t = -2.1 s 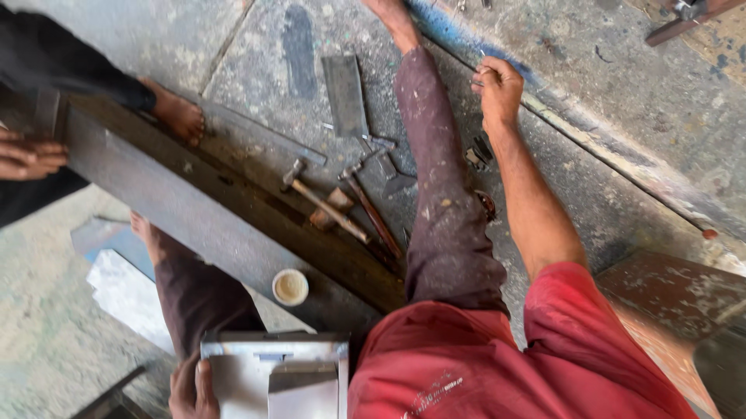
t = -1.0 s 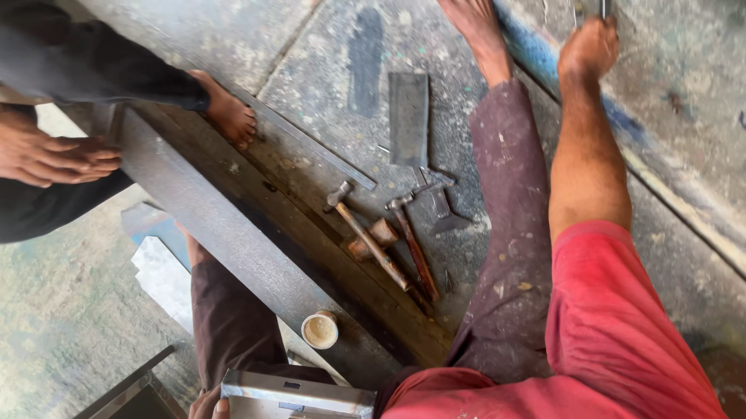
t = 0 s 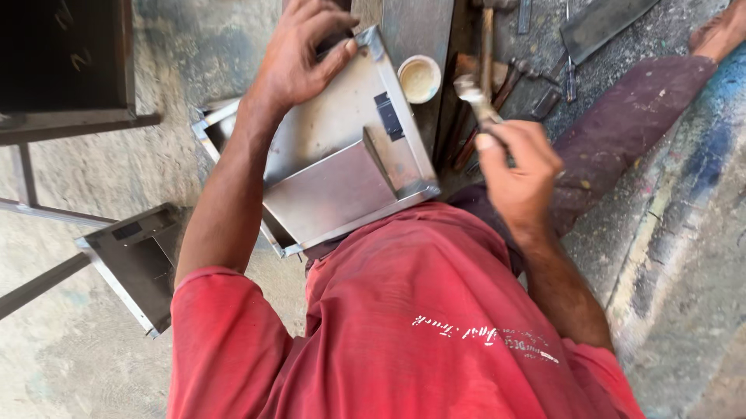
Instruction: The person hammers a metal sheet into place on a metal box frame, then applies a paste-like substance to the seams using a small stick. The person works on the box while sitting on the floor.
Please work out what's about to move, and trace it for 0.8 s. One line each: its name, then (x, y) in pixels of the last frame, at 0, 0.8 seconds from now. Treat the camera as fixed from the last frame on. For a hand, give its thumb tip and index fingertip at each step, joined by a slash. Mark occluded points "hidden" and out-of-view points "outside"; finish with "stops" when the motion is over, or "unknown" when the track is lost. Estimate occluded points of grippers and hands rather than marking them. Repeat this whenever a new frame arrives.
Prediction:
shiny metal pull handle: (481, 109) (376, 119)
left hand: (353, 47)/(352, 21) (353, 79)/(361, 52)
right hand: (485, 139)/(493, 127) (389, 144)/(394, 137)

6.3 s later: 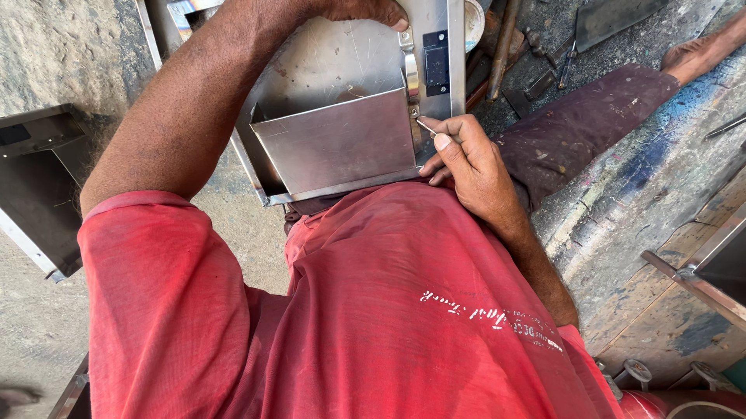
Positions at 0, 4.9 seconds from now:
right hand: (443, 135)/(436, 136) (471, 89)/(462, 85)

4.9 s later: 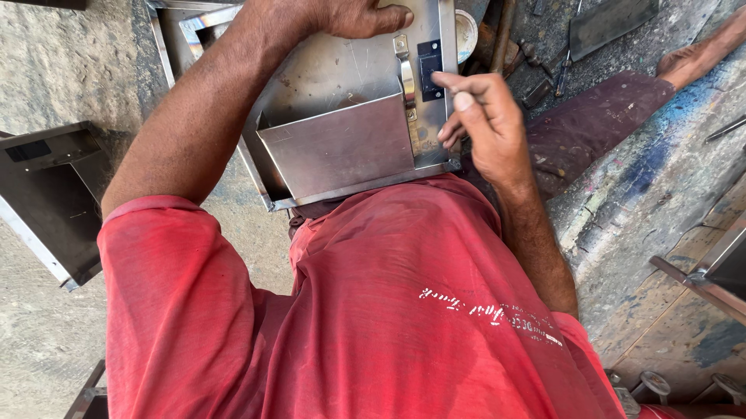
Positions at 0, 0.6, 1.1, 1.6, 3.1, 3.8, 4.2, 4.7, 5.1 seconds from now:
steel door panel with pocket and black lock: (347, 91) hidden hidden (346, 97) (333, 82) (333, 82) (332, 84) stops
small thin stick: hidden (492, 89) (486, 92) (481, 92) (479, 95) (477, 94) (475, 95) (479, 90) (518, 81)
right hand: (465, 96)/(456, 92) (499, 103)/(494, 100) (492, 106)/(486, 101) (488, 108)/(482, 103) (488, 110)/(479, 104) (486, 110)/(478, 104) (484, 111)/(475, 106) (486, 106)/(481, 103) (527, 89)/(531, 79)

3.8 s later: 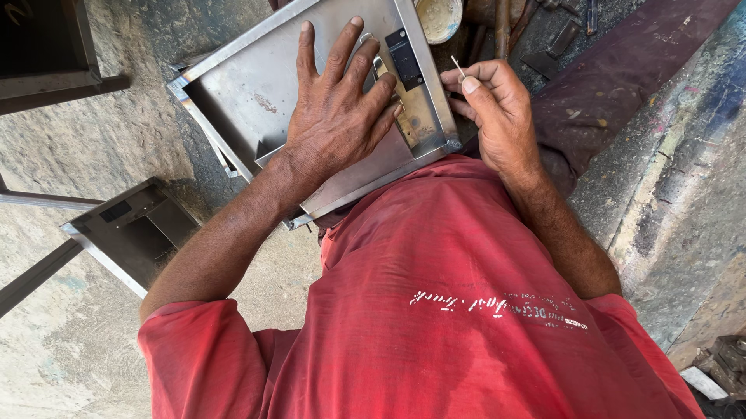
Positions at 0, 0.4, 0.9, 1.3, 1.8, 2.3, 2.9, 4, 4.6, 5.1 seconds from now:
small thin stick: (458, 68) (457, 69) (463, 61) (508, 38) (480, 27) (453, 31) (447, 35) (457, 27) stops
right hand: (472, 82)/(462, 78) (470, 83)/(460, 80) (475, 76)/(470, 74) (520, 43)/(522, 32) (497, 28)/(498, 22) (464, 29)/(466, 28) (457, 32)/(459, 31) (469, 20)/(472, 23) stops

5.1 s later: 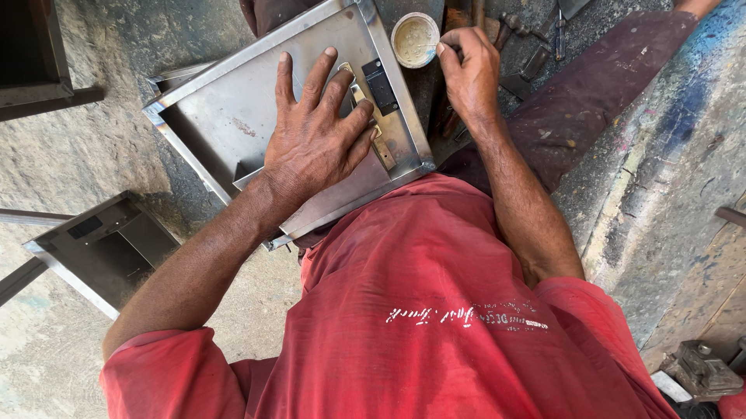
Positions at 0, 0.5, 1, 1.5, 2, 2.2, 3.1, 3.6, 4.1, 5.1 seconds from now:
small thin stick: (431, 48) (432, 52) (431, 55) (408, 86) (361, 72) (361, 71) (360, 69) (360, 68) (396, 86) (386, 131)
right hand: (442, 46)/(444, 44) (441, 52)/(443, 48) (441, 52)/(441, 48) (427, 87)/(431, 82) (380, 71)/(378, 67) (378, 71)/(377, 68) (373, 70)/(374, 64) (374, 71)/(373, 66) (418, 90)/(423, 90) (395, 131)/(399, 130)

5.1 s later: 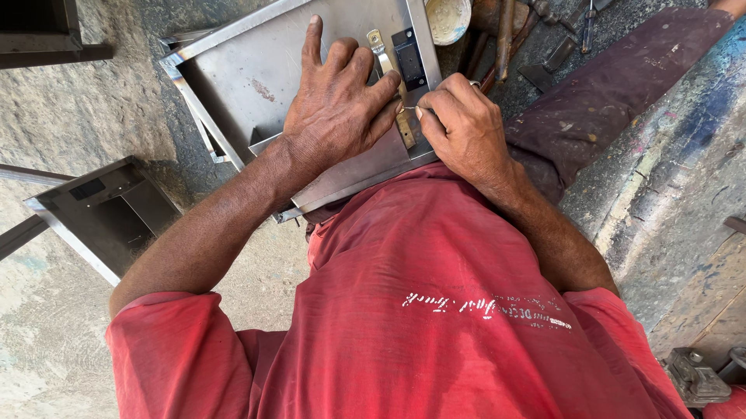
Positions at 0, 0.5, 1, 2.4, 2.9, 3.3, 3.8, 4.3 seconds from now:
small thin stick: (410, 108) (405, 108) (405, 109) (452, 80) (477, 31) (494, 29) (487, 20) (436, 29)
left hand: (395, 105)/(387, 78) (397, 105)/(387, 78) (399, 104)/(387, 77) (394, 105)/(386, 79) (389, 107)/(382, 80) (385, 110)/(380, 83) (396, 108)/(388, 81) (385, 86)/(382, 53)
right hand: (420, 109)/(424, 108) (412, 113)/(418, 108) (413, 114)/(413, 107) (469, 87)/(473, 88) (496, 37)/(493, 35) (507, 33)/(510, 31) (509, 41)/(497, 32) (437, 78)/(438, 43)

